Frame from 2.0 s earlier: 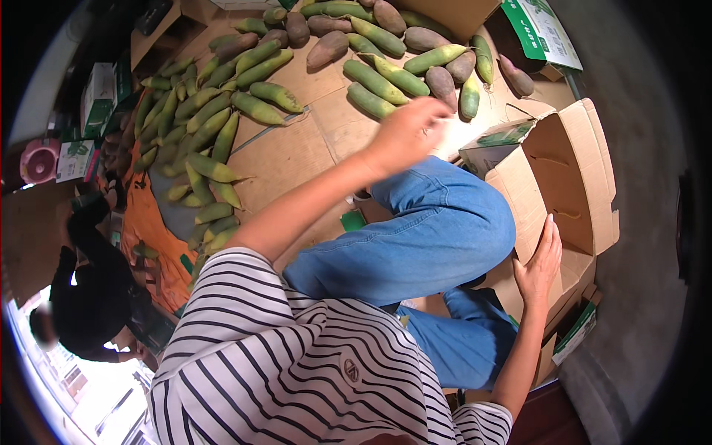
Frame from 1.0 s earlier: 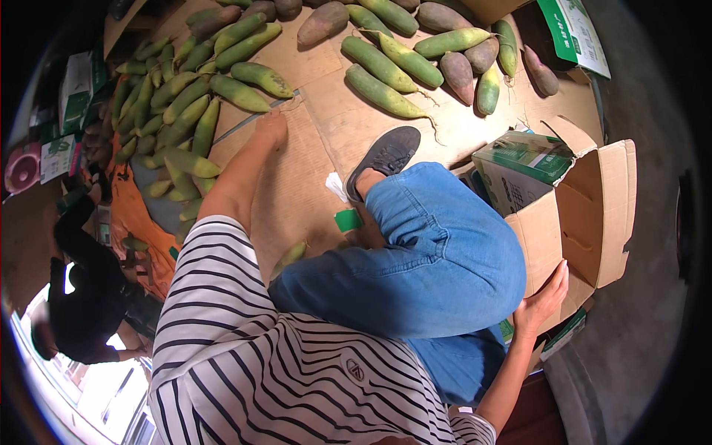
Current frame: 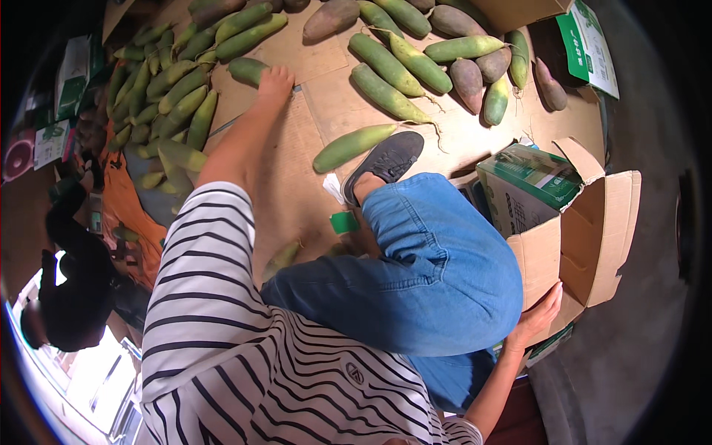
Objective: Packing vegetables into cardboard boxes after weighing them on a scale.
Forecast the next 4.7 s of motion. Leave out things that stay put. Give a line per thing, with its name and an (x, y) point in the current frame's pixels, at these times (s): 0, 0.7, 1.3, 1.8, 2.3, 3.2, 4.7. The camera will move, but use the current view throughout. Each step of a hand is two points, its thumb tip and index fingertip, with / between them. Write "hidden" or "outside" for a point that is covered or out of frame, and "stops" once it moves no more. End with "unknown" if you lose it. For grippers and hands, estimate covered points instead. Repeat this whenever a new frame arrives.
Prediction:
green radish: (257, 73) (276, 129) (617, 238) hidden hidden hidden hidden
green radish: (184, 156) (184, 156) (184, 156) (184, 156) (184, 156) (208, 173) (336, 128)
left hand: (285, 86)/(289, 78) (295, 145)/(295, 132) (535, 169)/(541, 93) (568, 273)/(570, 255) (347, 130)/(348, 124) (247, 163)/(246, 158) (274, 134)/(266, 136)

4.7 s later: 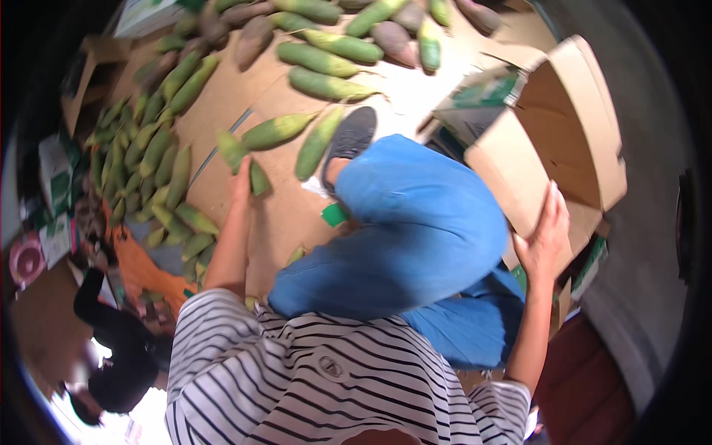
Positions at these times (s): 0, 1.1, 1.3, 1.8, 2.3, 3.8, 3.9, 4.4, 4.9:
green radish: (318, 142) (318, 142) (318, 142) (318, 142) (318, 142) (322, 133) (318, 141) (586, 100) (540, 178)
green radish: (276, 130) (276, 130) (276, 130) (289, 129) (346, 94) hidden hidden hidden hidden
green radish: (244, 161) (548, 176) (542, 156) (542, 156) (542, 156) hidden hidden hidden hidden
left hand: (246, 158)/(242, 164) (567, 158)/(582, 135) (403, 36)/(397, 19) (281, 148)/(276, 125) (344, 113)/(319, 80) (323, 157)/(303, 144) (325, 155)/(311, 149) (529, 138)/(533, 61) (527, 160)/(533, 132)

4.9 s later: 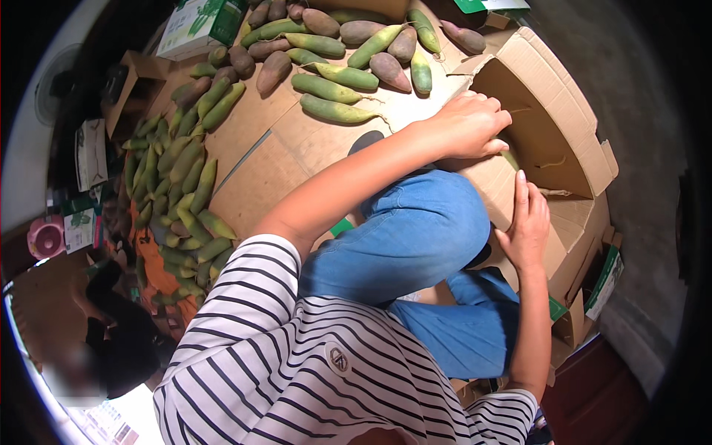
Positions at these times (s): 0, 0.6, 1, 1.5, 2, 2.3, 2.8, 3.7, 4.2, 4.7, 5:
purple radish: (274, 72) (274, 72) (274, 72) (274, 72) (274, 76) (277, 76) (287, 119) (504, 67) (478, 157) stops
left hand: (500, 148)/(502, 122) (481, 124)/(480, 104) (328, 136)/(319, 123) (273, 102)/(254, 94) (268, 89)/(253, 99) (284, 92)/(277, 100) (296, 140)/(285, 144) (499, 137)/(490, 31) (589, 269)/(596, 247) (538, 211)/(539, 198) (533, 198)/(535, 182)
right hand: (502, 229)/(520, 173) (507, 230)/(525, 174) (506, 228)/(525, 179) (511, 233)/(532, 189) (512, 238)/(534, 195) (508, 235)/(533, 192) (515, 237)/(533, 193) (504, 227)/(524, 177) (504, 228)/(526, 173) (514, 220)/(532, 175) (533, 210)/(532, 179)

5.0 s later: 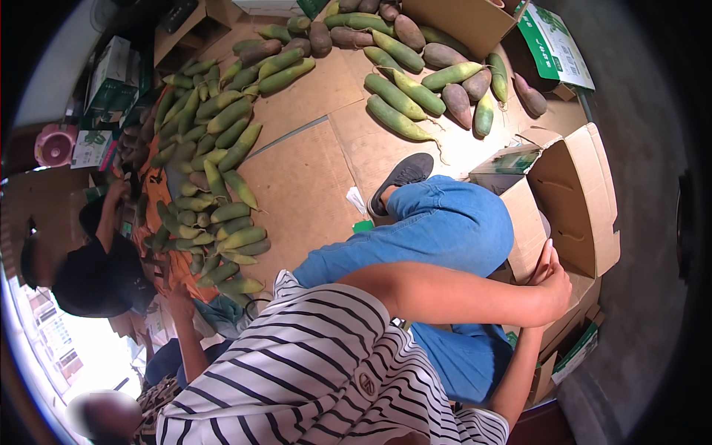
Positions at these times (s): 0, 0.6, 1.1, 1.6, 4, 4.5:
left hand: (553, 261)/(557, 248) (553, 266)/(557, 250) (547, 258)/(550, 238) (561, 282)/(567, 260) (557, 277)/(555, 267) (578, 198)/(585, 171)
right hand: (542, 268)/(553, 243) (540, 263)/(557, 258) (500, 245)/(520, 232) (618, 374)/(628, 361) (530, 254)/(550, 225) (527, 281)/(560, 248)

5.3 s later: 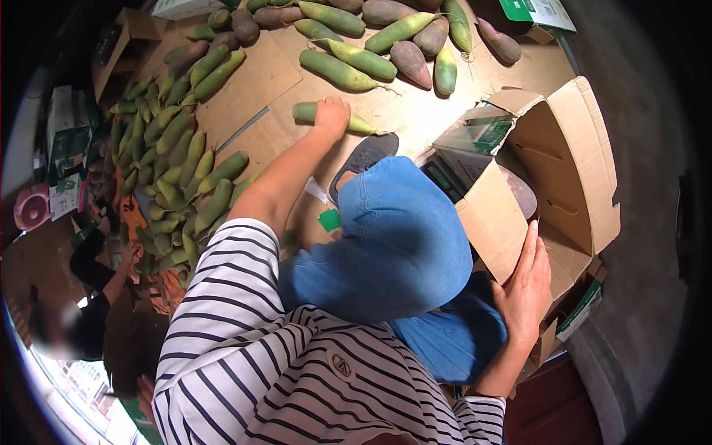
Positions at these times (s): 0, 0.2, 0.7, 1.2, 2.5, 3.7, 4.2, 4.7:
long green radish: (333, 117) (328, 131) (400, 69) (562, 222) (528, 180) stops
green radish: hidden hidden hidden (238, 205) (284, 150) (543, 220) stops
green radish: hidden hidden hidden (217, 232) hidden (257, 184) (278, 173) (564, 181)
left hand: (341, 120)/(342, 112) (336, 132)/(339, 122) (428, 109)/(407, 51) (554, 214)/(564, 180) (294, 165)/(279, 143) (257, 194)/(256, 176) (281, 181)/(275, 164) (528, 191)/(541, 104)
right hand: (505, 278)/(540, 223) (506, 279)/(541, 223) (504, 277)/(541, 223) (508, 273)/(542, 221) (494, 267)/(535, 219) (504, 264)/(541, 214) (505, 267)/(543, 218) (491, 263)/(535, 219)

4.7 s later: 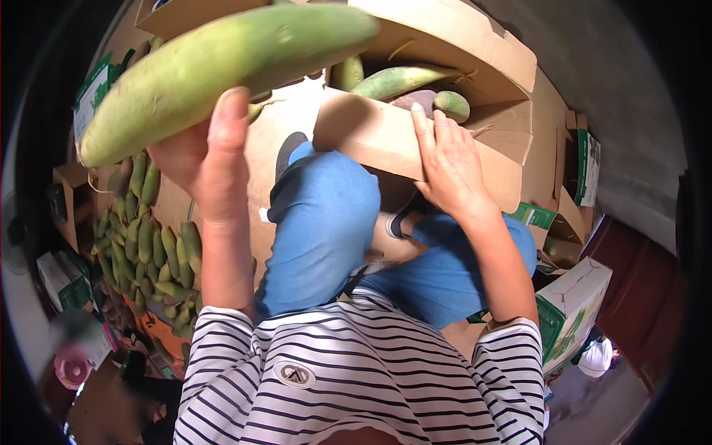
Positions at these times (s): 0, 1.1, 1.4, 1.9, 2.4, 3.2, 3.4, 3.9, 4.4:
green radish: (222, 72) (469, 138) (448, 122) (447, 122) (347, 90) (202, 78) (173, 98) stops
left hand: (241, 98)/(200, 54) (511, 81)/(493, 56) (452, 85)/(438, 67) (439, 70)/(428, 48) (457, 84)/(454, 64) (545, 35)/outside (532, 36)/outside (477, 30)/(449, 2) (465, 84)/(450, 51)
right hand: (424, 174)/(421, 105) (450, 134)/(466, 99) (452, 133)/(462, 108) (463, 108)/(464, 96) (413, 98)/(395, 76) outside (456, 50)/(451, 25) (510, 101)/(499, 80) (602, 133)/(604, 127)

